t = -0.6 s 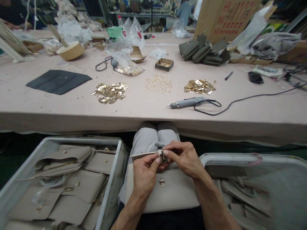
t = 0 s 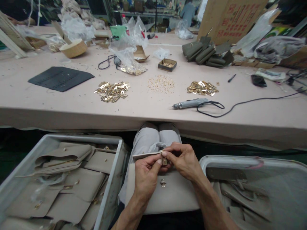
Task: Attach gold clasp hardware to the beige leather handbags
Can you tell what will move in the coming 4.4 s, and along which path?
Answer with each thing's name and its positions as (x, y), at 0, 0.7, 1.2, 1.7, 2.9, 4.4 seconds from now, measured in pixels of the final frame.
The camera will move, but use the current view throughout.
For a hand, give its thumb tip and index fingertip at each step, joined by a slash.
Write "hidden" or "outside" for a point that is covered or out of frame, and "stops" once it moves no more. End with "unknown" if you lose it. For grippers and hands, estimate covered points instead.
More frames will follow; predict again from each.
gold clasp frame: (165, 162) (166, 165) (164, 165) (163, 157) (167, 153) (168, 151)
left hand: (165, 158)/(167, 154) (167, 161)/(166, 166) (165, 159)/(162, 165) (164, 157)/(163, 163) (170, 153)/(170, 159) (169, 154)/(164, 153)
right hand: (163, 153)/(162, 155) (161, 157)/(163, 156) (165, 158)/(163, 159) (170, 160)/(161, 160) (168, 154)/(165, 156) (170, 155)/(166, 148)

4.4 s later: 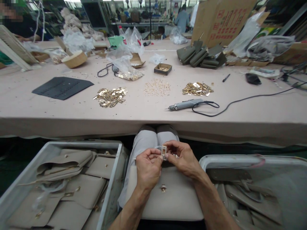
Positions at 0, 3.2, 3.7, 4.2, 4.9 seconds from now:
beige leather handbag: (165, 195) (141, 171) (151, 188) (150, 190) (149, 190)
gold clasp frame: (164, 152) (144, 154) (148, 151) stops
gold slotted backing plate: hidden (129, 110) (151, 149) (149, 152) (148, 152)
left hand: (164, 155)/(160, 154) (144, 153)/(150, 156) (150, 152)/(155, 150) (150, 153)/(155, 148) (150, 153)/(155, 151)
right hand: (166, 156)/(162, 149) (127, 109)/(129, 105) (150, 144)/(152, 145) (147, 146)/(149, 147) (146, 146)/(148, 147)

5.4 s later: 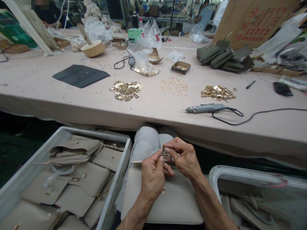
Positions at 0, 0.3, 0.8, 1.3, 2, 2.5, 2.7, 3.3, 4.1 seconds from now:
gold clasp frame: (163, 152) (163, 152) (162, 152) (163, 152) (167, 158) (167, 156) (168, 156) (167, 155) (167, 153)
left hand: (166, 155)/(169, 151) (167, 155)/(169, 149) (166, 155)/(168, 149) (167, 156)/(167, 148) (169, 156)/(172, 157) (169, 158)/(172, 160) (169, 158)/(172, 163) (173, 160)/(172, 154) (170, 155)/(170, 156)
right hand: (166, 149)/(163, 146) (166, 149)/(162, 146) (165, 150)/(161, 147) (167, 151)/(163, 147) (170, 156)/(163, 151) (172, 154)/(164, 151) (172, 155)/(166, 153) (173, 154)/(166, 149) (173, 153)/(166, 149)

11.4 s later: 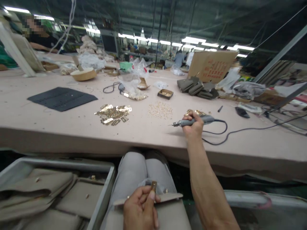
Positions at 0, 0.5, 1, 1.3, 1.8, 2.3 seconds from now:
grey electric screwdriver: (193, 121) (195, 158) (190, 162) (186, 163) (177, 166) (202, 143)
right hand: (193, 112)/(195, 114) (184, 152)/(188, 155) (174, 161)/(179, 161) (164, 168)/(169, 167) (153, 188)/(161, 181) (200, 137)/(200, 139)

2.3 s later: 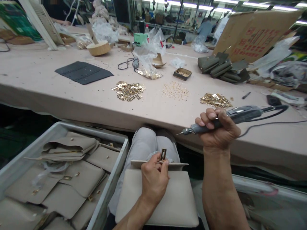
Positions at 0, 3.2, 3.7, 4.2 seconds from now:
beige leather handbag: (157, 195) (160, 175) (160, 190) (158, 192)
grey electric screwdriver: (222, 121) (214, 102) (206, 138) (203, 142)
left hand: (168, 159)/(166, 156) (164, 152)/(166, 153) stops
right hand: (222, 113)/(220, 117) (217, 91)/(218, 96) (197, 135)/(199, 137) (186, 142)/(190, 141)

